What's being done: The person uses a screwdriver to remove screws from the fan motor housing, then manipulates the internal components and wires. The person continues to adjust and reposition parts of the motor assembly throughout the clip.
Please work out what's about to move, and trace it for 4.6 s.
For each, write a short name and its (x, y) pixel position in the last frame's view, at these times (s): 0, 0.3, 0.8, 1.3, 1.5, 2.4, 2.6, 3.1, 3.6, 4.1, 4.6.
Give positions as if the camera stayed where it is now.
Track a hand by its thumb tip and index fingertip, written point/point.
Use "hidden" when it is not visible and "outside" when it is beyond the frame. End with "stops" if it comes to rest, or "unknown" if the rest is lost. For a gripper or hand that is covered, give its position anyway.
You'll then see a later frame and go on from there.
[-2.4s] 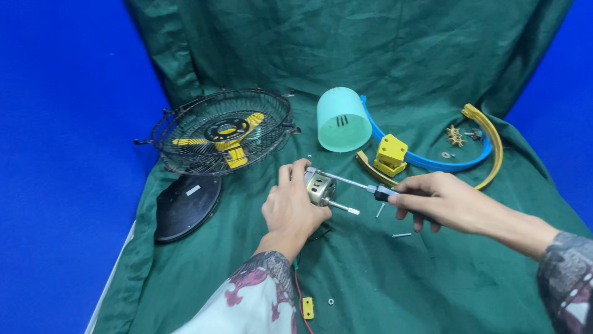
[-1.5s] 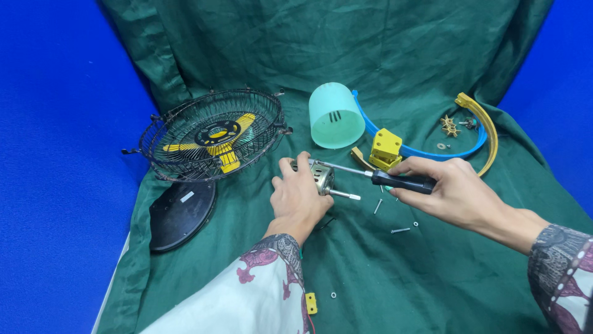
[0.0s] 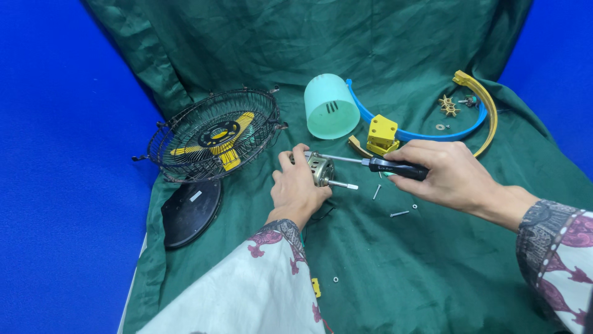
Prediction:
metal fan motor with wires: (320, 171) (319, 171) (320, 170) (318, 169) (316, 169) (329, 163) (328, 170) (307, 154) (301, 167) (311, 160) (321, 169)
black-handled screwdriver: (378, 164) (377, 165) (383, 162) (386, 166) (412, 157) (439, 184) stops
long silver screw: (376, 192) (376, 192) (376, 192) (376, 192) (376, 192) (376, 192) (376, 192) (390, 196) hidden hidden hidden
small silver washer: (335, 279) (335, 279) (335, 279) (335, 279) (335, 279) (335, 279) (335, 279) (335, 279) (335, 279) (343, 265) (368, 181)
left hand: (326, 195)/(305, 149) (326, 195)/(303, 148) (327, 195)/(298, 143) (328, 201)/(285, 136) (331, 202)/(274, 150) (345, 167)/(306, 147) (340, 172)/(302, 152) (307, 147)/(300, 150) (299, 157)/(293, 162) (323, 156)/(283, 162) (342, 184)/(297, 160)
right hand: (395, 179)/(389, 157) (388, 170)/(387, 173) (392, 175)/(390, 154) (392, 175)/(391, 174) (418, 172)/(417, 159) (406, 207)/(380, 195) (395, 199)/(388, 191) (397, 201)/(391, 192) (366, 263)/(354, 253) (348, 273)/(347, 265) (367, 190)/(364, 185)

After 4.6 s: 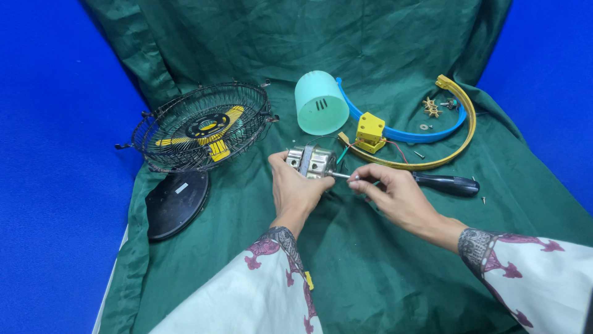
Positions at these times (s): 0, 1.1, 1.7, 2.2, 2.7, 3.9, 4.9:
metal fan motor with wires: (310, 164) (300, 156) (310, 168) (312, 182) (314, 197) (336, 183) (334, 189)
small silver washer: (356, 177) (326, 160) hidden hidden hidden hidden hidden
left hand: (331, 179)/(287, 155) (323, 171)/(320, 165) (295, 155)/(295, 157) (273, 152)/(277, 157) (277, 171)/(288, 170) (292, 170)/(298, 169) (330, 181)/(327, 170)
right hand: (355, 186)/(352, 181) (328, 167)/(324, 172) (335, 188)/(334, 184) (348, 233)/(344, 227) (361, 200)/(358, 197) (362, 184)/(355, 176) (357, 176)/(354, 167)

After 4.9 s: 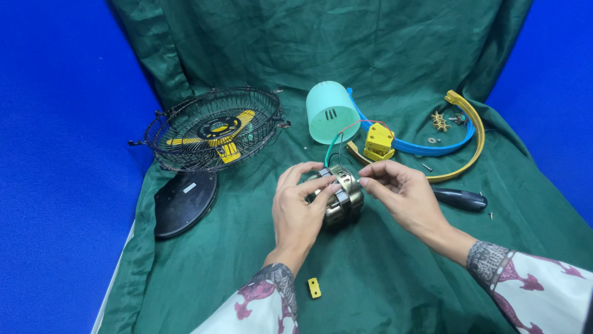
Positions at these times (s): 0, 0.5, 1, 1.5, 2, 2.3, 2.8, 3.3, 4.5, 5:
metal fan motor with wires: (338, 195) (329, 188) (330, 186) (337, 198) (335, 197) (336, 187) (344, 186) (345, 182) (352, 184) (354, 185)
long silver screw: hidden hidden hidden (375, 182) (392, 203) stops
left hand: (334, 187)/(332, 176) (327, 209)/(321, 198) (338, 212)/(332, 195) (314, 217)/(352, 193) (328, 212)/(341, 186) (339, 211)/(328, 168) (355, 197)/(333, 167) (356, 181)/(338, 170) (367, 196)/(355, 169) (368, 198)/(356, 170)
right hand: (362, 183)/(359, 174) (348, 198)/(348, 194) (342, 202)/(342, 209) (379, 189)/(380, 201) (370, 215)/(367, 224) (369, 215)/(365, 223) (378, 218)/(383, 217) (366, 182)/(365, 177) (382, 192)/(370, 181) (379, 191)/(373, 181)

